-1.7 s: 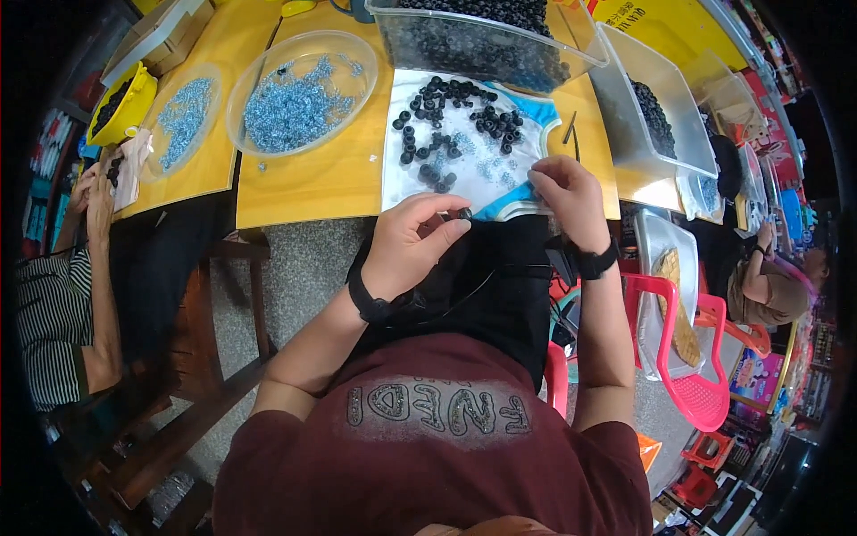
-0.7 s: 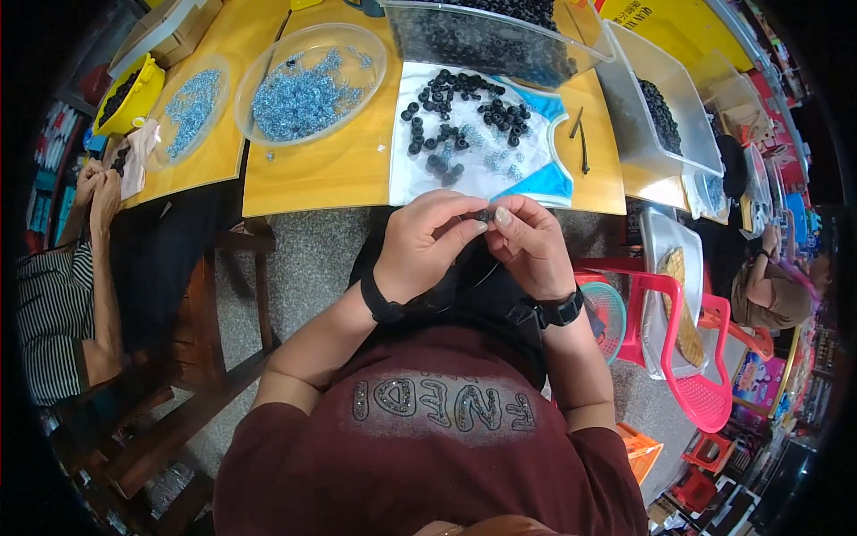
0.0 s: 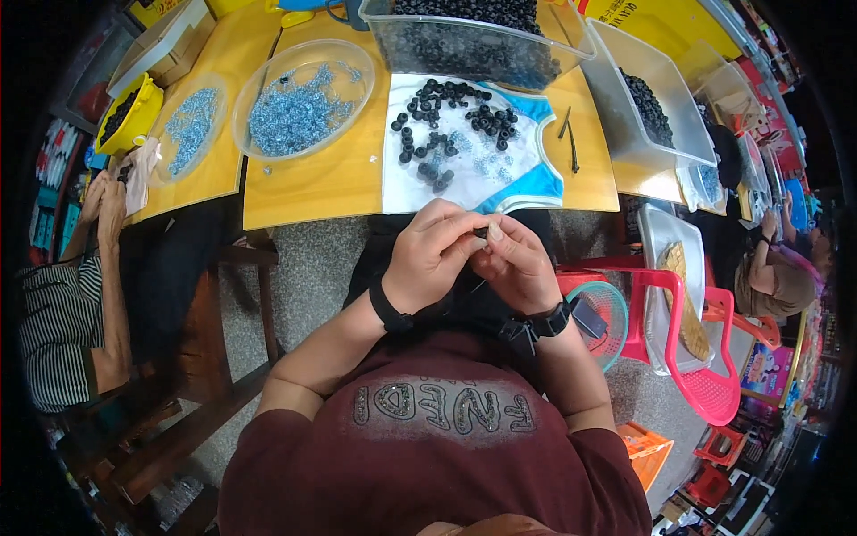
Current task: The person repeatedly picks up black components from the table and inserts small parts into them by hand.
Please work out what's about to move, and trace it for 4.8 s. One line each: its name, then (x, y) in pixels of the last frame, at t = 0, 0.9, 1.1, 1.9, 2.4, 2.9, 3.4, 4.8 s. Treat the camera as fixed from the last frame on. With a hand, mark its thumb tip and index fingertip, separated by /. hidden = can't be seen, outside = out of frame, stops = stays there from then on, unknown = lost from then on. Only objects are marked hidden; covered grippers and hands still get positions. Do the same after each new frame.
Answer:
black round plastic component: hidden hidden hidden (438, 182) (451, 200) (432, 185) (431, 184) (448, 194)
left hand: (476, 240)/(485, 220) (436, 194)/(441, 184) (440, 195)/(444, 185) (436, 196)/(436, 172) (452, 214)/(457, 194) (438, 198)/(440, 179) (429, 195)/(433, 172) (445, 203)/(454, 185)
right hand: (499, 224)/(478, 225) (595, 99)/(595, 82) (470, 115)/(464, 109) (450, 166)/(448, 175) (460, 190)/(462, 198) (479, 105)/(482, 103) (491, 139)/(490, 134) (509, 180)/(505, 173)

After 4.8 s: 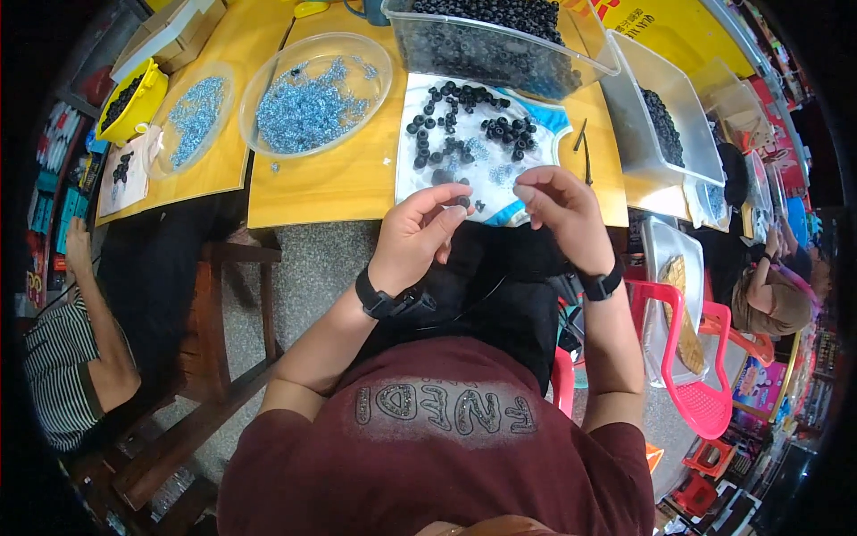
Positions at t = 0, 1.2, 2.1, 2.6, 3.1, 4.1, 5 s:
black round plastic component: (461, 202) (487, 232) (485, 236) (484, 235) (482, 231) (468, 215) (479, 223)
left hand: (458, 212)/(467, 193) (474, 233)/(489, 238) (483, 241)/(490, 244) (478, 245)/(489, 233) (479, 240)/(491, 233) (467, 224)/(474, 212) (473, 236)/(476, 210)
right hand: (523, 192)/(519, 183) (499, 216)/(495, 205) (492, 228)/(489, 216) (502, 234)/(502, 220) (491, 247)/(492, 226) (503, 228)/(499, 209) (495, 231)/(493, 218)

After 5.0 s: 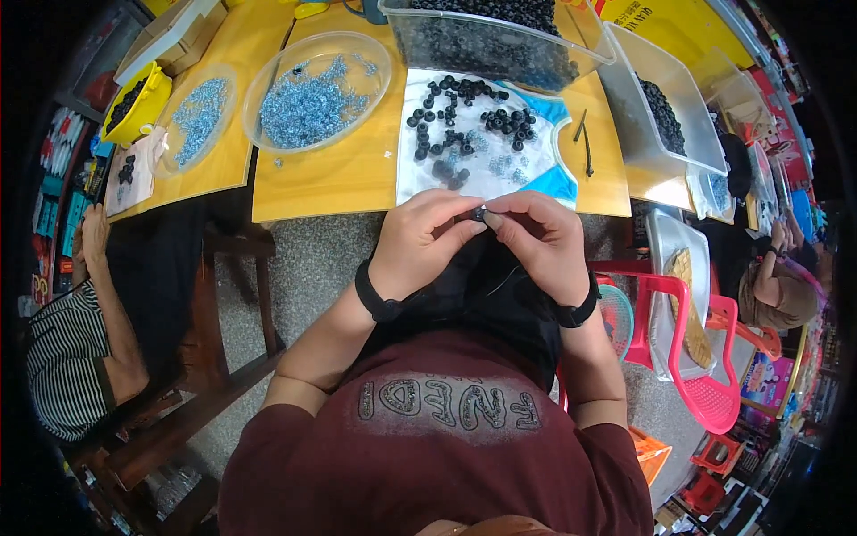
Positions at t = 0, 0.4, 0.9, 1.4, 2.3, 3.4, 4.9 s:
black round plastic component: (479, 213) (478, 218) (483, 223) (485, 228) hidden (489, 236) hidden
right hand: (495, 221)/(493, 208) (493, 227)/(491, 216) (497, 228)/(494, 217) (498, 233)/(494, 225) (492, 235)/(478, 241) (506, 231)/(484, 230) (491, 93)/(489, 85)

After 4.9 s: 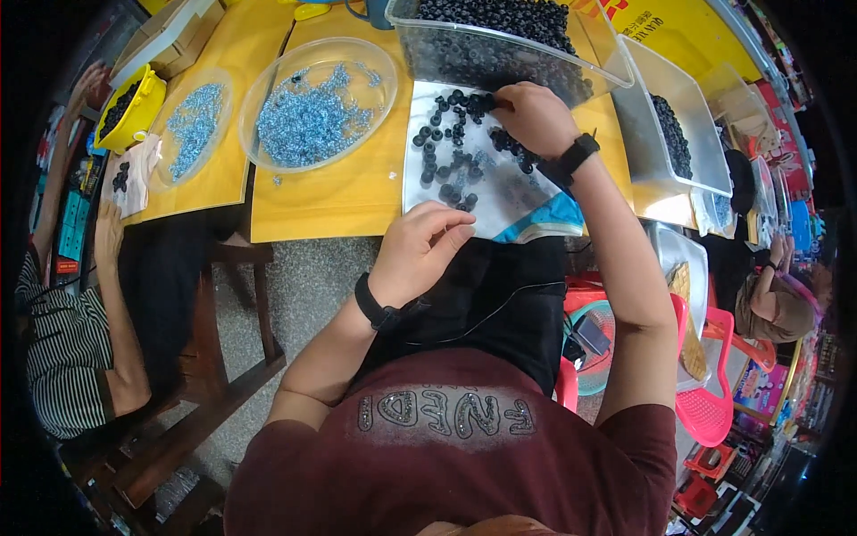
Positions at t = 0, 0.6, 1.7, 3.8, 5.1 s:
left hand: (468, 230)/(468, 222) (467, 231)/(469, 209) (477, 248)/(482, 226) stops
right hand: (499, 108)/(498, 98) (489, 179)/(482, 180) (496, 237)/(479, 239) (498, 212)/(499, 206) (502, 142)/(499, 136)

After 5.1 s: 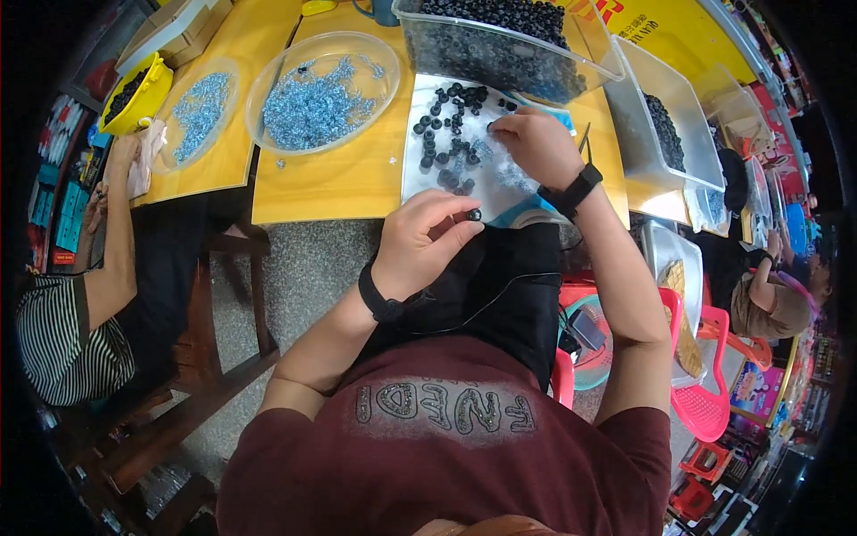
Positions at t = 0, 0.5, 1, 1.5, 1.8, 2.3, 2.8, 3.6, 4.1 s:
black round plastic component: (474, 214) (467, 207) (484, 226) (491, 240) (491, 247) (685, 118) hidden hidden hidden
left hand: (476, 228)/(475, 204) (469, 221)/(469, 196) (480, 241)/(480, 215) (485, 250)/(496, 227) (490, 257)/(501, 234) (479, 226)/(487, 210) (461, 194)/(464, 187) (462, 200)/(464, 190) (465, 201)/(466, 193)
right hand: (499, 133)/(496, 128) (501, 166)/(499, 156) (503, 233)/(497, 218) (506, 238)/(490, 230) (506, 241)/(492, 243) (683, 128)/(689, 118) (743, 226)/(745, 212) (674, 326)/(668, 303) (631, 426)/(617, 404)

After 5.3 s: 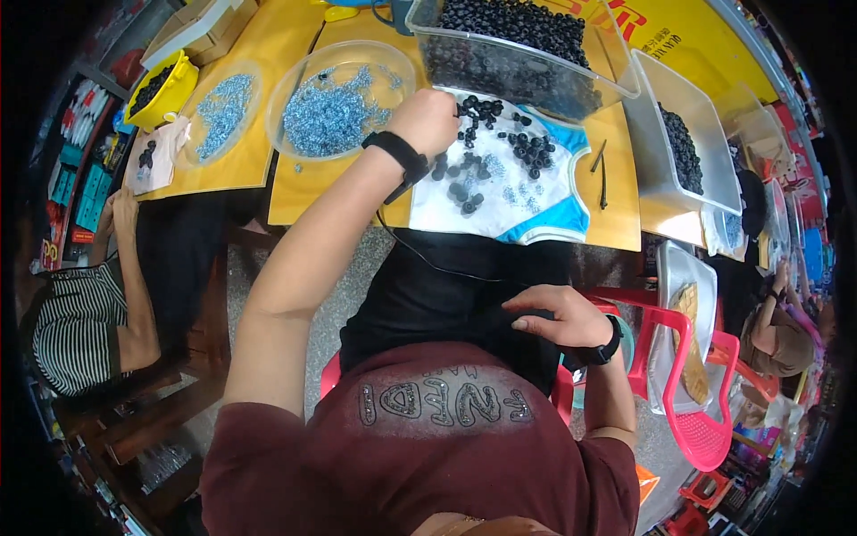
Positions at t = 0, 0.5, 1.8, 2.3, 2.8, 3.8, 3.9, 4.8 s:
black round plastic component: hidden (494, 181) (455, 197) (456, 202) (454, 202) (464, 205) (470, 210) (491, 248)
left hand: (456, 121)/(448, 120) (482, 194)/(489, 175) (455, 210)/(455, 190) (453, 217)/(456, 195) (453, 216)/(453, 194) (465, 218)/(463, 195) (470, 225)/(469, 200) (491, 260)/(493, 237)
right hand: (521, 326)/(510, 307) (524, 217)/(503, 204) (506, 157)/(497, 153) (518, 165)/(510, 159) (529, 154)/(523, 147) (502, 200)/(498, 192) (493, 214)/(490, 205) (500, 255)/(504, 243)

